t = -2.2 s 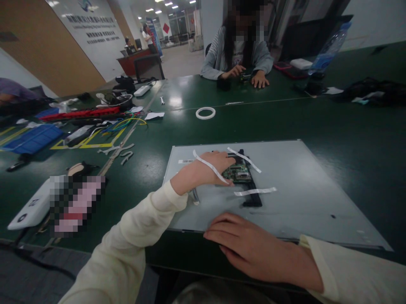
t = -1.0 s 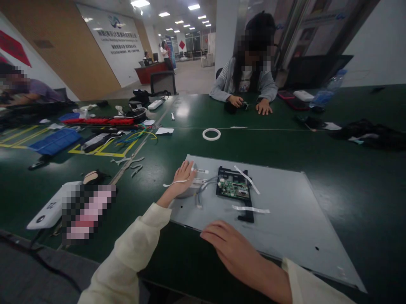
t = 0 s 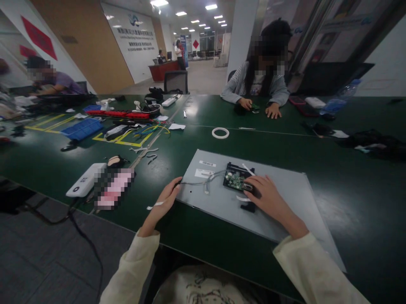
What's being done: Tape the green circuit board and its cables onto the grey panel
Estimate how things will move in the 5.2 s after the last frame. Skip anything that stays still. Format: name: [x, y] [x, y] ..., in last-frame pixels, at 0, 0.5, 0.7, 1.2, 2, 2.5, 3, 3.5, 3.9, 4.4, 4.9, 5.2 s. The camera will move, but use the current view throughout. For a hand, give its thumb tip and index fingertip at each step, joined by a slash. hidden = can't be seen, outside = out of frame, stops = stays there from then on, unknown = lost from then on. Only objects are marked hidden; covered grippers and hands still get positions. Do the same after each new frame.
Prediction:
grey metal panel: [250, 195] [252, 196] [251, 194] [245, 192] stops
white tape strip: [157, 204] [169, 214] [169, 215] [168, 215] [202, 170] [213, 173] [214, 173] [215, 175] [213, 174] [209, 167] stops
left hand: [178, 186]/[181, 179] [189, 197]/[190, 186] [189, 197]/[190, 187] [189, 197]/[190, 186] [227, 180]/[230, 161] [239, 184]/[240, 159] [238, 183]/[238, 157] [239, 184]/[238, 158] [239, 185]/[238, 161] [231, 186]/[238, 159] [228, 187]/[239, 162] [229, 188]/[240, 164]
right hand: [247, 192]/[244, 183] [252, 190]/[250, 181] [268, 182]/[268, 170] [290, 182]/[303, 172] [279, 181]/[284, 169] [280, 180]/[283, 169] [263, 177]/[261, 168] [254, 174]/[252, 165] [253, 178]/[251, 167] [248, 187]/[248, 166] [252, 183]/[251, 166] [256, 174]/[256, 173]

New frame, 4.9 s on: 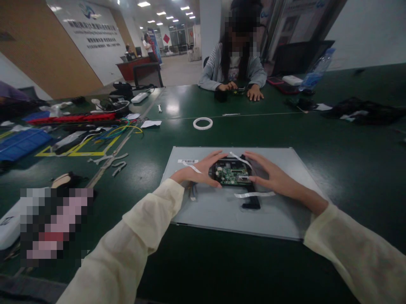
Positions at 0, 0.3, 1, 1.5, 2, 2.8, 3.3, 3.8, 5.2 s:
white tape strip: [192, 166] [192, 167] [193, 168] [194, 167] [196, 168] [199, 172] [221, 179] stops
white tape strip: [241, 160] [241, 160] [243, 159] [248, 159] [252, 146] [244, 159] stops
left hand: [220, 189]/[228, 154] [221, 190]/[230, 155] [222, 191]/[232, 158] [221, 192]/[232, 161] [222, 193]/[231, 162] [226, 192]/[232, 162] [239, 168]/[243, 158] [239, 169]/[244, 158] [239, 168]/[242, 161]
right hand: [249, 177]/[244, 156] [252, 165]/[251, 163] [254, 164]/[254, 167] [256, 161]/[257, 163] [266, 156]/[268, 159] [250, 165]/[249, 165] [250, 165]/[250, 167] [252, 165]/[251, 168] [255, 166]/[251, 161]

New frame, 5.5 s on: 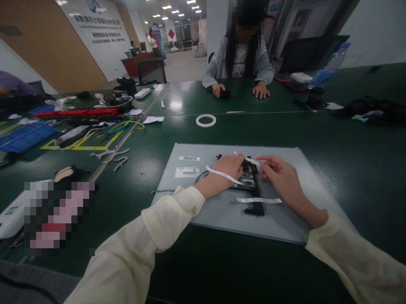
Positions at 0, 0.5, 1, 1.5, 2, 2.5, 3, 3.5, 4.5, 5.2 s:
white tape strip: [224, 175] [224, 174] [224, 175] [223, 175] [224, 175] [224, 174] [224, 174] [222, 174] [222, 173] [229, 189]
left hand: [242, 167]/[245, 158] [242, 167]/[246, 159] [241, 167]/[245, 154] [241, 167]/[240, 146] [241, 167]/[246, 155] [242, 167]/[246, 160] [241, 167]/[245, 160] [239, 168]/[245, 160] [239, 168]/[244, 159] [263, 175]/[259, 176]
right hand: [259, 164]/[256, 160] [261, 166]/[257, 159] [262, 165]/[260, 160] [259, 162]/[257, 155] [261, 165]/[257, 159] [260, 166]/[256, 161] [259, 170]/[255, 162] [272, 176]/[266, 163] [259, 201]/[263, 203] [271, 201]/[270, 205]

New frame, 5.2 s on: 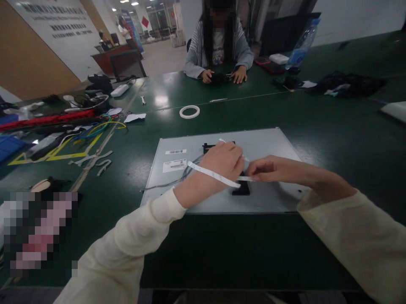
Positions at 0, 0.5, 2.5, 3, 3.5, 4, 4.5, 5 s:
white tape strip: [214, 175] [214, 173] [221, 188] [219, 184] [226, 168] [221, 164] [218, 168] [196, 170]
white tape strip: [246, 178] [247, 178] [241, 181] [234, 183] [222, 189] stops
left hand: [243, 156]/[241, 158] [245, 177]/[236, 185] [222, 183]/[220, 187] [223, 181]/[220, 186] [218, 182]/[220, 185] [213, 140]/[216, 155] [209, 154]/[214, 155] [187, 157]/[192, 159]
right hand: [252, 180]/[253, 184] [253, 179]/[252, 184] [252, 168]/[256, 169] [237, 189]/[233, 187] [241, 177]/[248, 174] [231, 178]/[229, 172] [230, 181]/[223, 171] [229, 187]/[220, 178]

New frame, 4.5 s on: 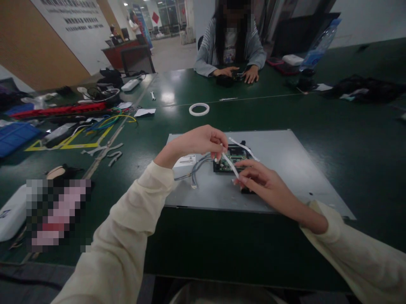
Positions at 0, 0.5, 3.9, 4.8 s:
grey metal panel: [237, 167] [237, 167] [237, 167] [267, 163]
white tape strip: [230, 165] [207, 166] [205, 170] [189, 156]
left hand: [222, 151]/[227, 152] [199, 153]/[203, 155] [204, 167]/[202, 159] [188, 164]/[193, 157]
right hand: [242, 179]/[234, 168] [239, 185]/[230, 176] unknown

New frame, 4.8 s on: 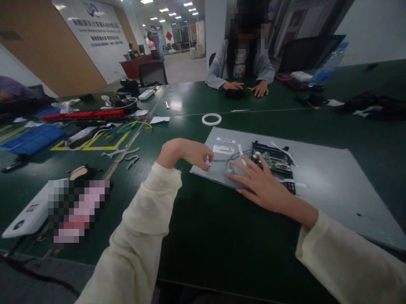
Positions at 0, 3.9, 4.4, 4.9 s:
grey metal panel: [285, 175] hidden [301, 132] [301, 132]
circuit board with white ribbon cable: hidden hidden [266, 148] [253, 171]
left hand: [208, 171]/[210, 164] [234, 169]/[237, 173] [244, 167]/[241, 169] [253, 162]/[250, 157]

